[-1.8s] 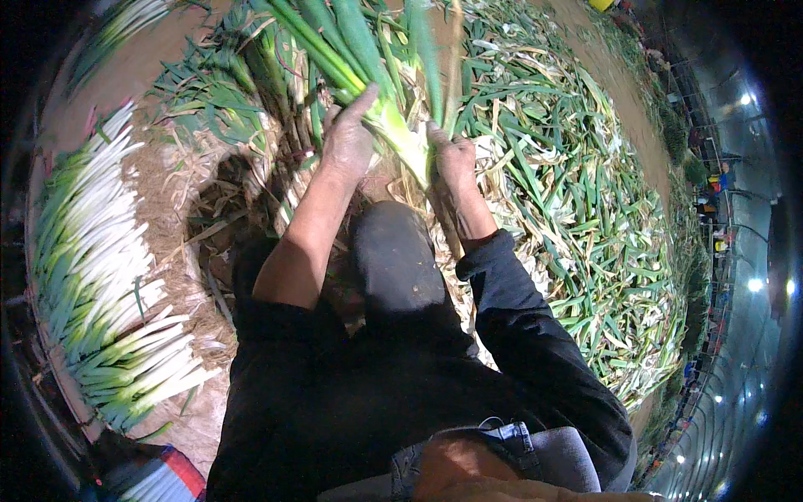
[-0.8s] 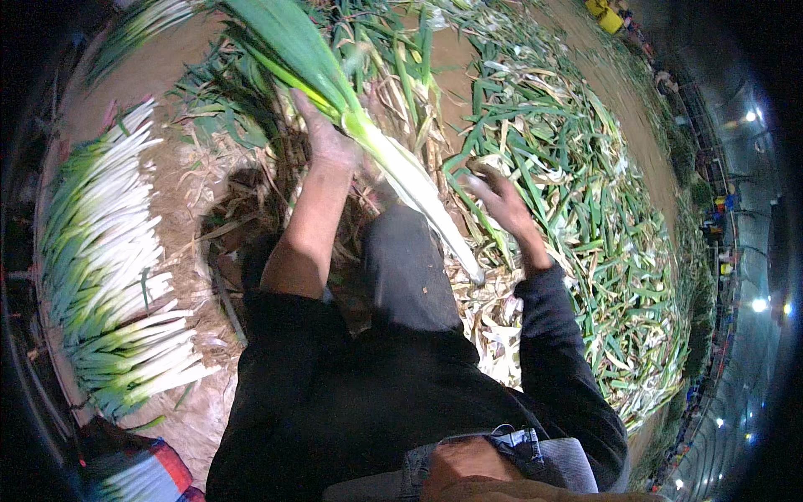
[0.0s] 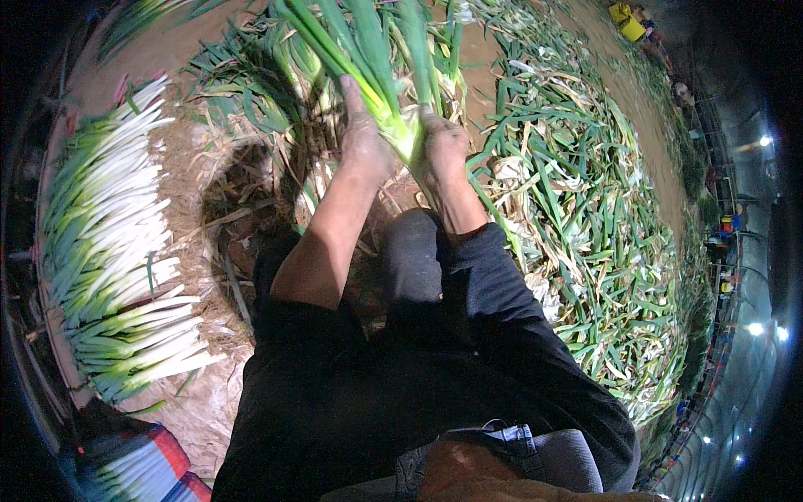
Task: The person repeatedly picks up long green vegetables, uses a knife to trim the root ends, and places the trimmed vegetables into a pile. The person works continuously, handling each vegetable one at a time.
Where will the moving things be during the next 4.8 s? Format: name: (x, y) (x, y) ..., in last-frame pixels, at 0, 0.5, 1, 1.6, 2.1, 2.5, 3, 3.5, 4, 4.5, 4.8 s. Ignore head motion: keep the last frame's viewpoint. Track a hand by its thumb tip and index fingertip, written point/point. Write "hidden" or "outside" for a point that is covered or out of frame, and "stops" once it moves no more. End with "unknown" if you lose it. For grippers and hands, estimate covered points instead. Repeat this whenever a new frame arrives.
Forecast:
long leek with green leaves: (397, 129) (372, 115) (396, 113) (397, 117) (404, 122) (400, 135) (322, 142) (331, 118) (340, 115) (365, 109) (371, 110)
left hand: (337, 77)/(376, 74) (289, 81)/(348, 79) (385, 87)/(381, 86) (389, 90)/(384, 83) (398, 94)/(391, 83) (357, 84)/(379, 94) (218, 108)/(247, 94) (254, 90)/(290, 75) (319, 88)/(301, 77) (361, 87)/(357, 82) (361, 91)/(356, 79)
right hand: (428, 110)/(414, 113) (432, 137)/(430, 124) (417, 124)/(416, 128) (418, 115)/(414, 117) (419, 116)/(417, 106) (434, 125)/(429, 130) (606, 294)/(615, 288) (606, 296)/(622, 288) (437, 160)/(433, 130) (448, 159)/(449, 150) (452, 157)/(452, 155)

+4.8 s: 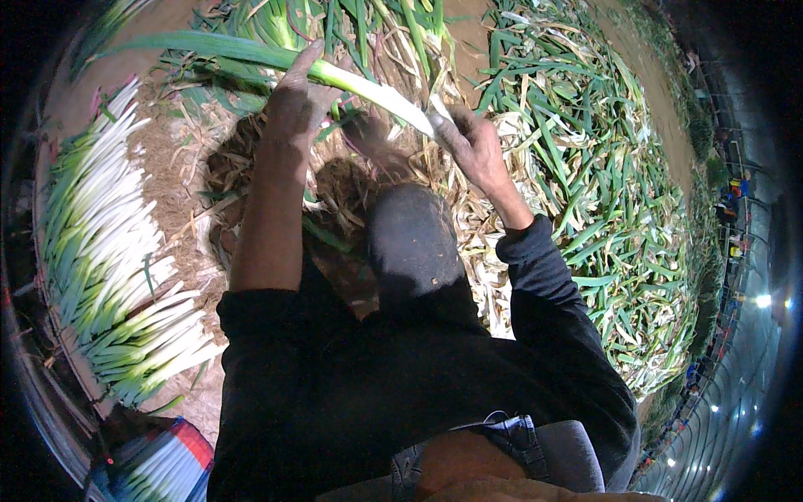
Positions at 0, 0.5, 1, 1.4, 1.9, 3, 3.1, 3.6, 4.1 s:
long leek with green leaves: (341, 79) (355, 90) (346, 87) (322, 98) (339, 91) (391, 92) (365, 82) (61, 191) hidden
left hand: (328, 60)/(324, 47) (351, 69)/(336, 48) (339, 64)/(324, 47) (261, 54)/(265, 59) (296, 51)/(313, 64) (398, 94)/(379, 79) (367, 79)/(347, 67) (73, 165)/(73, 178) (263, 76)/(260, 61)
right hand: (437, 122)/(439, 120) (412, 152)/(425, 147) (431, 152)/(438, 148) (540, 261)/(545, 253) (503, 199)/(519, 169) (563, 215)/(544, 209) (563, 211)/(550, 205) (495, 236)/(488, 232) (459, 241)/(459, 237)

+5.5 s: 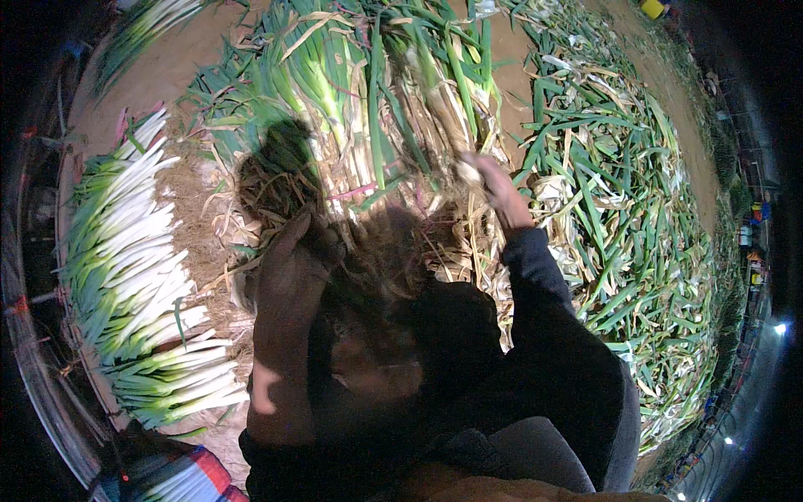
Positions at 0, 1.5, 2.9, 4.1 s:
long leek with green leaves: (435, 90) (439, 189) (365, 198) (423, 188)
left hand: (298, 220)/(310, 215) (440, 169)/(446, 163) (303, 159)/(346, 172) (353, 138)/(369, 124)
right hand: (463, 157)/(456, 156) (462, 202)/(463, 211) (628, 319)/(635, 317) (461, 202)/(464, 206)

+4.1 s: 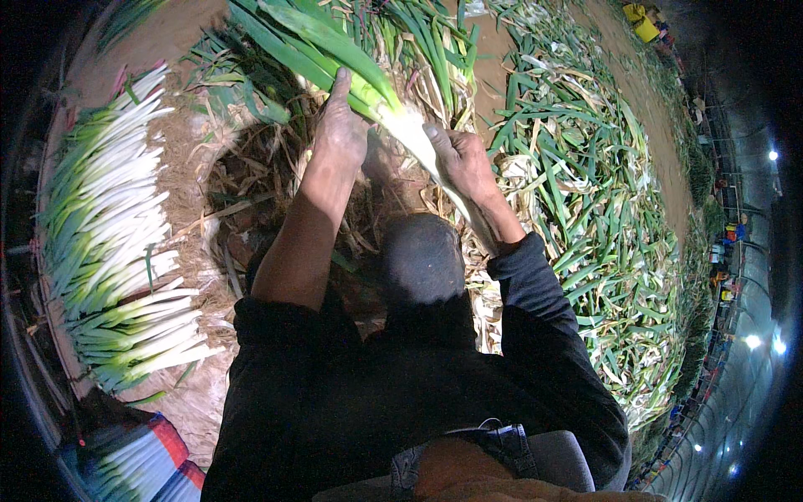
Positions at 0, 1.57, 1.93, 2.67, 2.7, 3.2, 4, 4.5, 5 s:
long leek with green leaves: (397, 119) (331, 111) (339, 104) (338, 110) (338, 113) (378, 138) (364, 98) (330, 93) (357, 96)
left hand: (346, 71)/(358, 68) (243, 73)/(279, 67) (260, 69)/(304, 55) (271, 73)/(319, 72) (266, 73)/(315, 72) (314, 89)/(354, 91) (327, 75)/(359, 70) (273, 67)/(300, 61) (318, 73)/(337, 59)
right hand: (428, 130)/(431, 143) (574, 254)/(589, 245) (411, 169)/(412, 156) (466, 134)/(455, 141) (481, 138)/(469, 142) (546, 276)/(549, 276) (424, 129)/(429, 95) (512, 238)/(519, 231) (548, 255)/(559, 236)

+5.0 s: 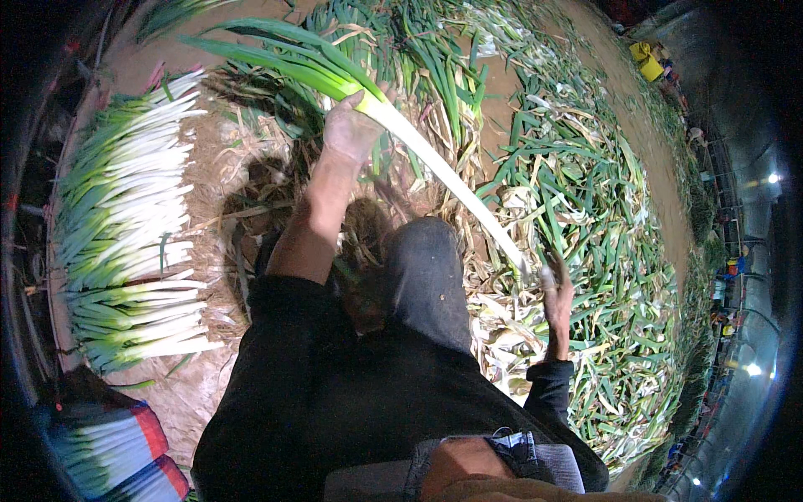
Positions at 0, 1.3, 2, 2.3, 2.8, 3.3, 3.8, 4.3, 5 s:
long leek with green leaves: (383, 115) (224, 195) hidden hidden hidden hidden hidden hidden hidden
slender leek with green leaves: hidden hidden hidden hidden hidden hidden (434, 117) (421, 112) (462, 158)
left hand: (353, 92)/(369, 83) (195, 197)/(197, 183) (263, 286)/(244, 274) (293, 241)/(283, 231) (337, 80)/(335, 71) (309, 122)/(315, 119) (315, 131)/(323, 127) (331, 132)/(342, 130) (421, 140)/(421, 149)
right hand: (542, 268)/(554, 254) (552, 263)/(542, 261) (487, 284)/(482, 275) (489, 290)/(484, 289) (467, 294)/(466, 290) (397, 187)/(399, 181) (443, 166)/(449, 165) (442, 168)/(432, 175) (513, 324)/(503, 319)

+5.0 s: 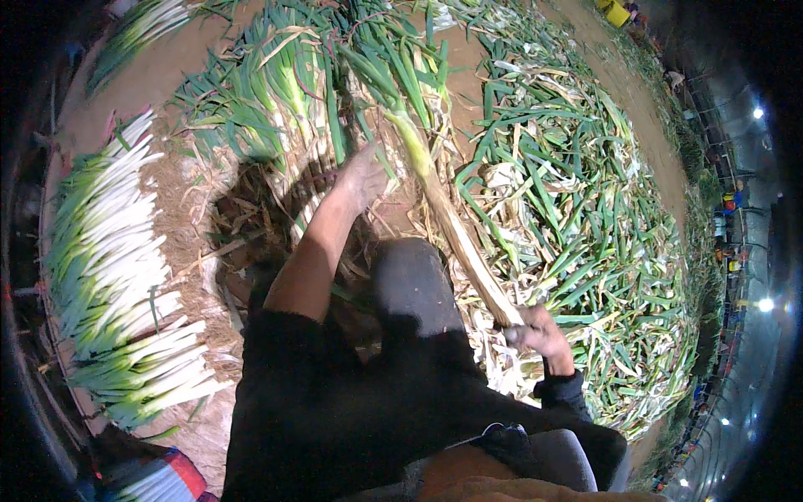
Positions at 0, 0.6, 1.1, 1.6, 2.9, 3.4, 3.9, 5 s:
slender leek with green leaves: (423, 163) (400, 171) (392, 157) (332, 143) (302, 142) (337, 146) (323, 140) (328, 150)
left hand: (377, 143)/(380, 150) (400, 148)/(402, 149) (383, 132)/(388, 125) (291, 113)/(302, 111) (242, 122)/(250, 123) (282, 115)/(305, 118) (271, 114)/(306, 118) (255, 121)/(297, 121)
right hand: (509, 335)/(499, 326) (421, 224)/(433, 188) (415, 154)/(410, 159) (594, 360)/(600, 353) (597, 267)/(592, 265) (551, 222)/(559, 213) (397, 155)/(402, 158) (350, 172)/(355, 158)

